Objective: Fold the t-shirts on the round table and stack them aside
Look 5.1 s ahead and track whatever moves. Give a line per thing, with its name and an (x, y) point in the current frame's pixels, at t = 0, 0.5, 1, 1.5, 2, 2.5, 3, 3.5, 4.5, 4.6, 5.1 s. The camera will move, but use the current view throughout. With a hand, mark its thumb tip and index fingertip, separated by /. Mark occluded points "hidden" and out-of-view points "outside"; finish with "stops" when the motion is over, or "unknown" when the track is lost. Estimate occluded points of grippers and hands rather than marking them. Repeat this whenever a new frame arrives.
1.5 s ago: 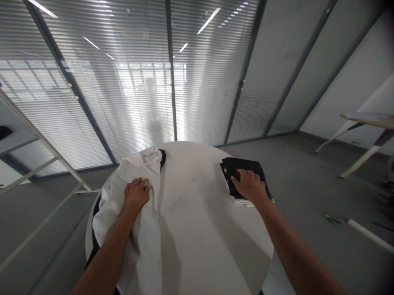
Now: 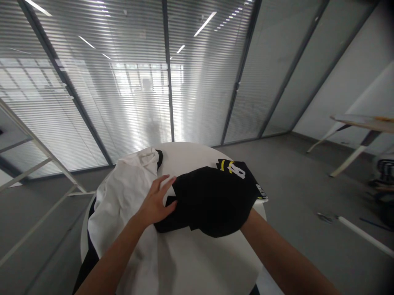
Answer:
plain black t-shirt: (209, 201) (186, 209) (179, 210) (189, 214) (181, 222) (183, 239) (186, 230) (146, 242) (146, 209) (147, 209) (134, 198)
left hand: (167, 197)/(166, 176) (168, 179)/(172, 177) (169, 176)/(176, 174) (173, 176)/(180, 168) (175, 173)/(179, 169) (170, 191)/(172, 189) (174, 225)/(178, 217) (136, 188)/(140, 182) (138, 180)/(140, 176) (138, 186)/(136, 184) (130, 173)/(129, 164)

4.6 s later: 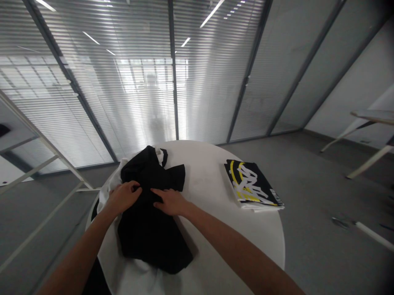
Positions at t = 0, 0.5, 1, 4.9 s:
plain black t-shirt: (151, 217) (136, 209) (146, 216) hidden
black t-shirt with white and yellow print: (253, 182) (253, 182) (253, 182) (141, 204)
left hand: (141, 189)/(139, 186) (132, 178)/(131, 166) (137, 194)/(137, 192) (136, 168)/(135, 169)
right hand: (154, 206)/(151, 190) (162, 165)/(159, 158) (172, 179)/(172, 170) (160, 190)/(157, 186)

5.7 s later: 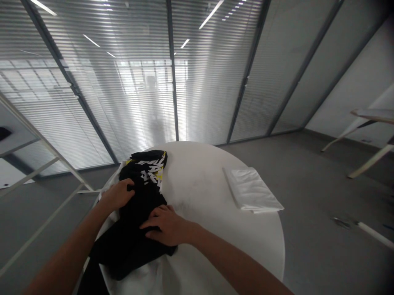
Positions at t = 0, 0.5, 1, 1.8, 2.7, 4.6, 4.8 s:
black t-shirt with white and yellow print: (137, 209) (134, 210) (131, 211) (104, 225) stops
white t-shirt: (253, 190) (253, 190) (257, 190) (197, 201) (195, 206) hidden (135, 202)
right hand: (148, 234)/(142, 225) (211, 189)/(206, 188) (234, 191)/(235, 184) (215, 183)/(213, 184) (216, 201)/(206, 189) unknown

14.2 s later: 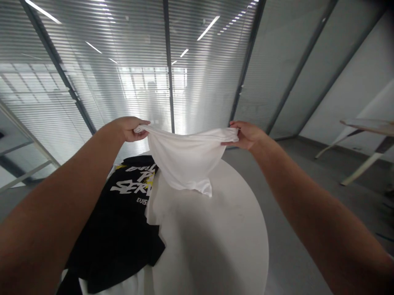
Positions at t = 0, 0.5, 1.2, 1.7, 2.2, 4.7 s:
white t-shirt: (187, 156) (189, 110) (185, 234) (190, 227) (188, 220) (183, 213)
left hand: (150, 123)/(147, 123) (116, 74)/(118, 73) (145, 204)/(150, 198) (178, 213)/(180, 201) (176, 187)/(178, 183) (166, 171)/(163, 174)

